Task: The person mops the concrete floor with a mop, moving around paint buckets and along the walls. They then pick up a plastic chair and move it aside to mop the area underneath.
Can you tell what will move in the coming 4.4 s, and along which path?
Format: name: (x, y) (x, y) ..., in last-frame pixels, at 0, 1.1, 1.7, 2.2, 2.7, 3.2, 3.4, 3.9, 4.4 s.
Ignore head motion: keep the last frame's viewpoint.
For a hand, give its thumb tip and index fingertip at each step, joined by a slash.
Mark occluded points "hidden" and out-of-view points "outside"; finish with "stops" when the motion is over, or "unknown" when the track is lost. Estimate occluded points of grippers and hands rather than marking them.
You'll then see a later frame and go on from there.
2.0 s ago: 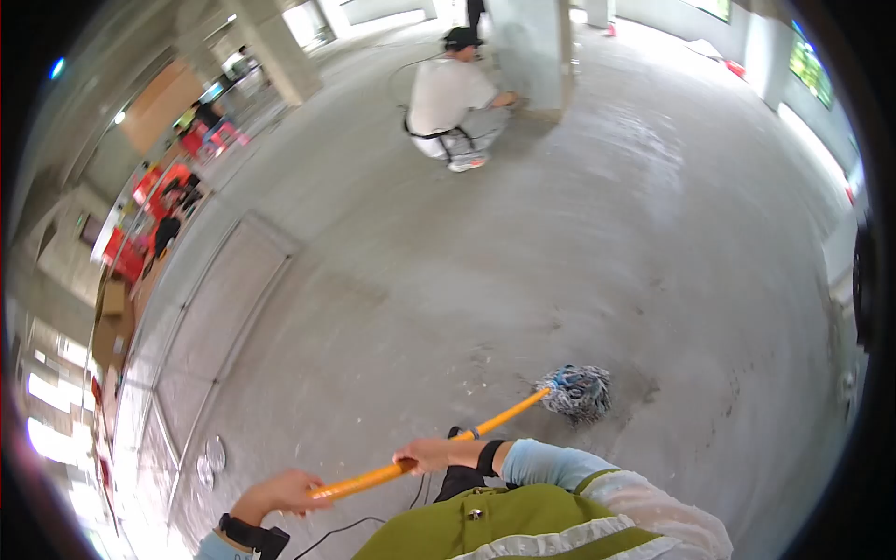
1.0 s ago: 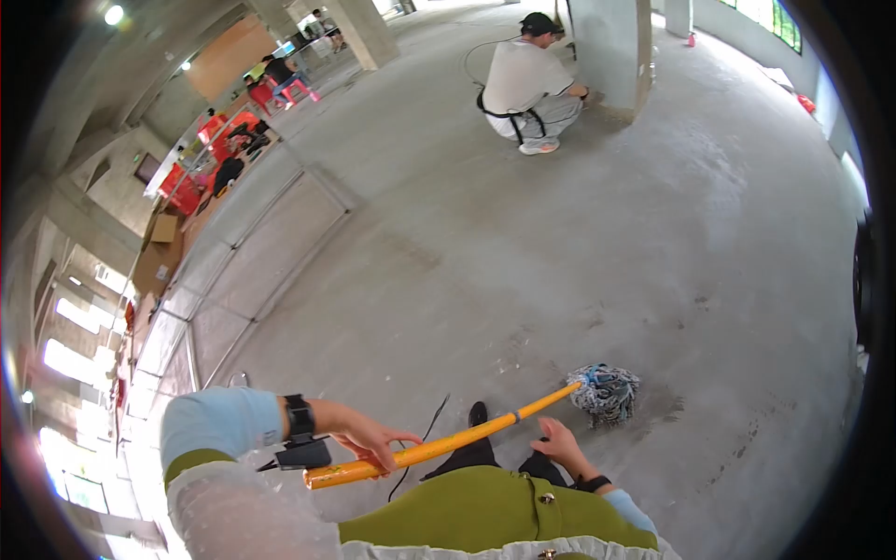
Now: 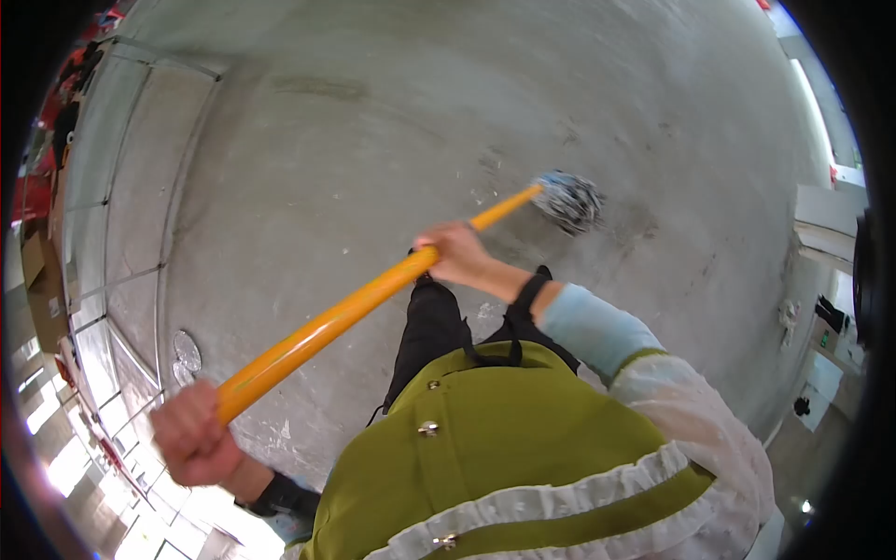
string mop with yellow handle: (409, 269) (564, 372) (514, 359) (176, 421) (236, 450) (482, 482) (529, 445) (396, 435) (145, 399)
left hand: (172, 431)/(184, 450) outside (381, 457)/(377, 464) outside outside outside (444, 516)/(434, 515) (260, 494)/(275, 496) (116, 507)/(124, 504)
right hand: (432, 261)/(426, 252) (527, 319)/(528, 314) (530, 323)/(530, 316) (223, 361)/(219, 359) (266, 380)/(259, 378) (490, 403)/(495, 399) (530, 398)/(534, 391) (440, 391)/(441, 381) (181, 372)/(178, 371)

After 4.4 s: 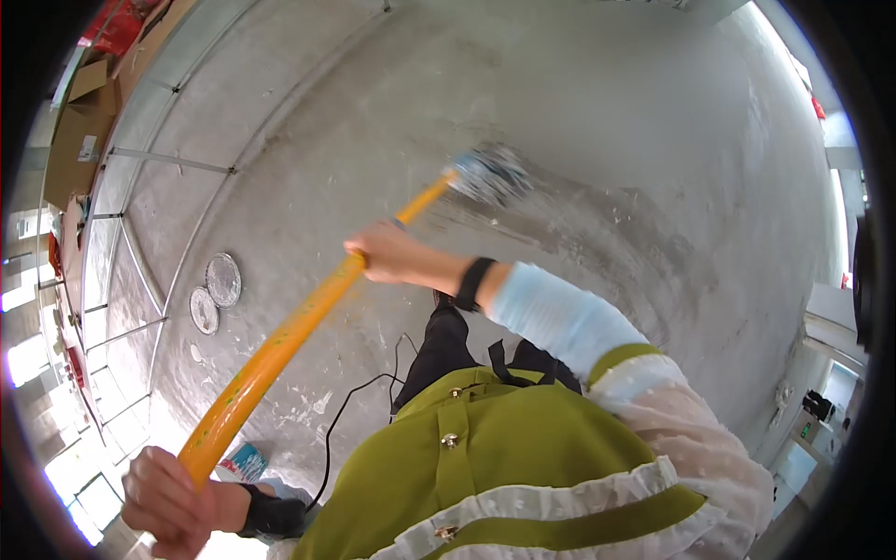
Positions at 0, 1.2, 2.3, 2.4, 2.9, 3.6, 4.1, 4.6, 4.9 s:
string mop with yellow handle: (350, 269) (638, 412) (247, 403) (217, 401) (228, 438) (491, 508) (447, 493) (195, 437) (151, 425)
left hand: (160, 545)/(179, 529) (654, 437)/(671, 419) (129, 487)/(141, 494) (131, 505)/(139, 508) outside outside (359, 527)/(366, 534) (107, 486)/(116, 479) (117, 518)/(117, 507)
right hand: (368, 264)/(365, 261) (603, 392)/(608, 392) (280, 384)/(279, 379) (244, 381)/(243, 376) (250, 399)/(248, 395) (494, 454)/(498, 450) (469, 452)/(471, 448) (245, 403)/(239, 394) (187, 386)/(184, 384)

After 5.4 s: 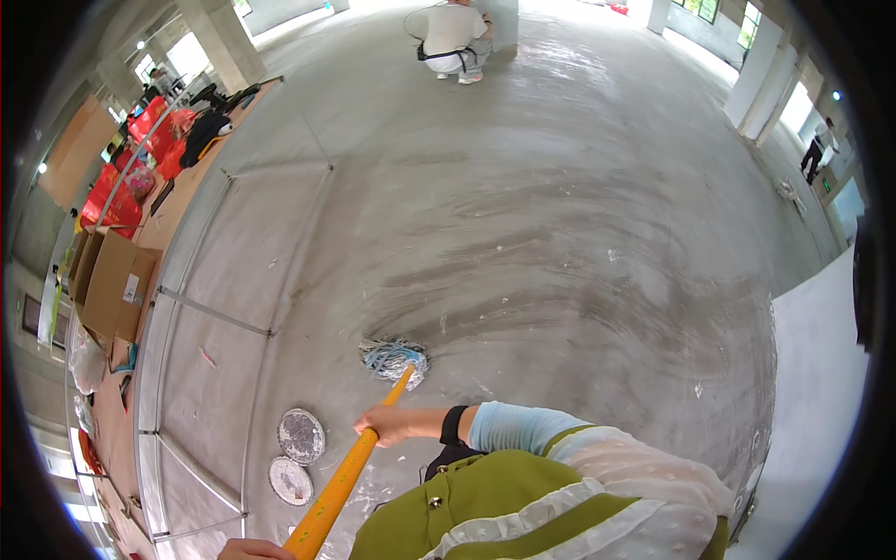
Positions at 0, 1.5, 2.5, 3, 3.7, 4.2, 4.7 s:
string mop with yellow handle: (365, 442) (461, 519) (508, 508) (598, 469) (342, 541) (366, 506) (583, 352)
left hand: outside outside outside (555, 491)/(564, 490) outside outside (491, 370)/(506, 373)
right hand: (373, 441)/(370, 436) (488, 494)/(474, 490) (498, 495)/(490, 489) (604, 466)/(605, 460) (368, 524)/(363, 522) (379, 498)/(373, 495) (574, 364)/(567, 360)

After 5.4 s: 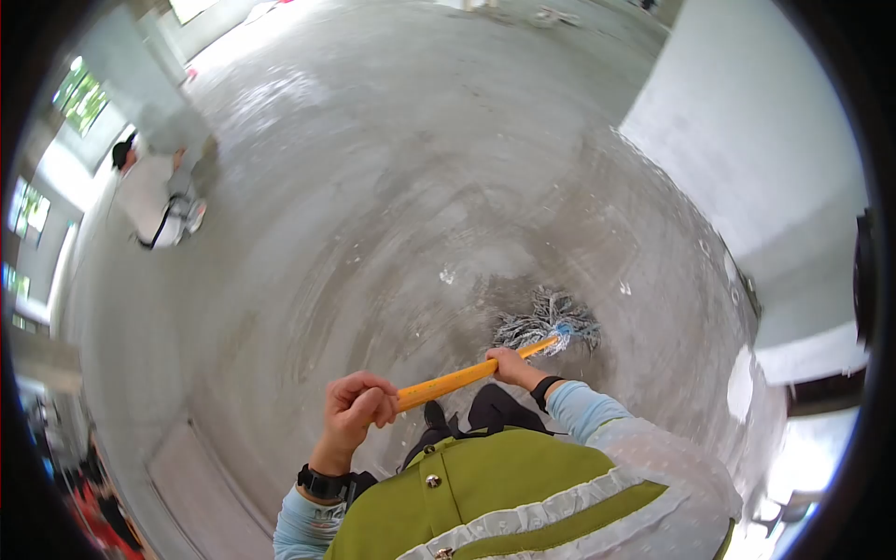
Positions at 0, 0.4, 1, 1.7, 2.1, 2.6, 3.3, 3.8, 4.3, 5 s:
string mop with yellow handle: (479, 371) (475, 243) (491, 157) (547, 55) (552, 32) (562, 37) outside outside outside (552, 40)
left hand: (374, 390)/(392, 396) (421, 157)/(431, 160) (457, 73)/(461, 78) outside/(545, 2) outside outside outside outside outside (575, 20)/(573, 19)
right hand: (491, 367)/(489, 363) (497, 288)/(496, 280) (498, 220)/(501, 218) (539, 103)/(542, 105) (542, 71)/(544, 74) (555, 76)/(557, 79) (574, 24)/(576, 24) (561, 8)/(563, 7) (556, 3)/(556, 5) (538, 59)/(539, 62)

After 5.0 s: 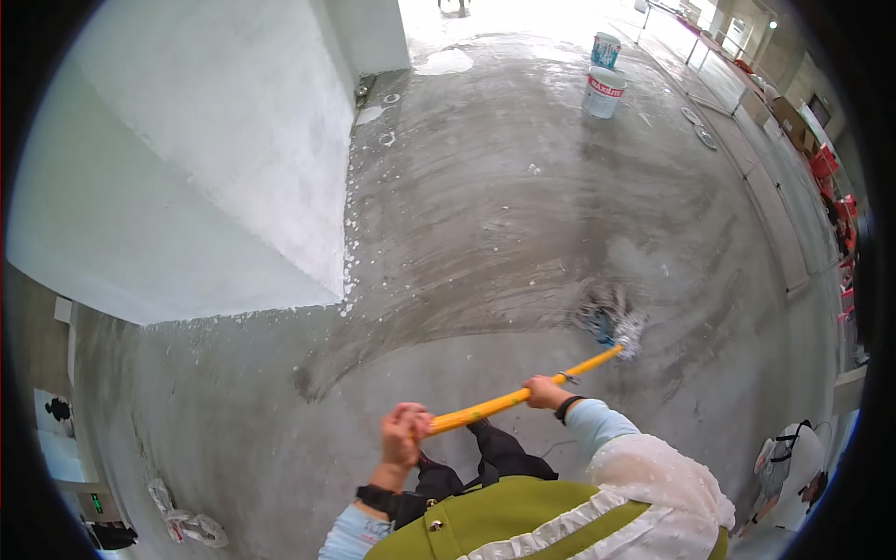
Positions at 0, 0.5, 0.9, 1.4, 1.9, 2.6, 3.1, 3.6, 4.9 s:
string mop with yellow handle: (515, 398) (512, 424) (314, 509) (242, 554) (351, 557) (547, 528) outside outside outside
left hand: (416, 408)/(423, 412) (439, 415)/(447, 422) (201, 541)/(216, 550) outside outside (487, 554)/(490, 559) unknown
right hand: (530, 399)/(527, 396) (535, 422)/(533, 418) (352, 493)/(350, 489) (260, 545)/(256, 544) (363, 548)/(360, 544) (555, 511)/(552, 508) outside outside outside

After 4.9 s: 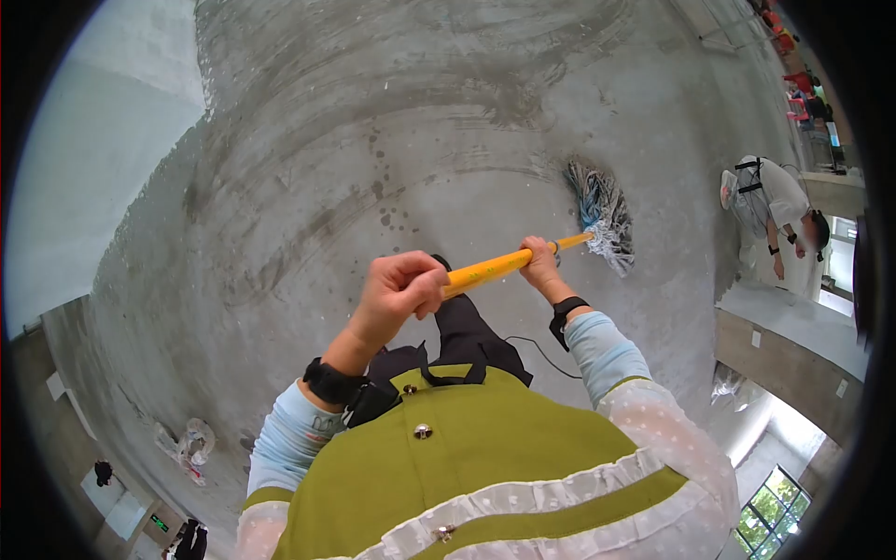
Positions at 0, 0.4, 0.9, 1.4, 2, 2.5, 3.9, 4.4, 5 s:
string mop with yellow handle: (515, 260) (328, 369) (266, 525) (283, 514) (456, 389) (342, 500) outside (427, 458) (384, 520)
left hand: (437, 274)/(446, 286) (192, 486)/(207, 478) outside outside (366, 429)/(373, 433) (278, 549)/(283, 546) outside (359, 515)/(363, 512) outside
right hand: (520, 256)/(522, 252) (348, 341)/(345, 338) (281, 507)/(276, 507) (305, 494)/(300, 491) (495, 349)/(491, 345) (383, 446)/(380, 439) (357, 535)/(352, 532) (464, 410)/(458, 400) (417, 470)/(412, 466)

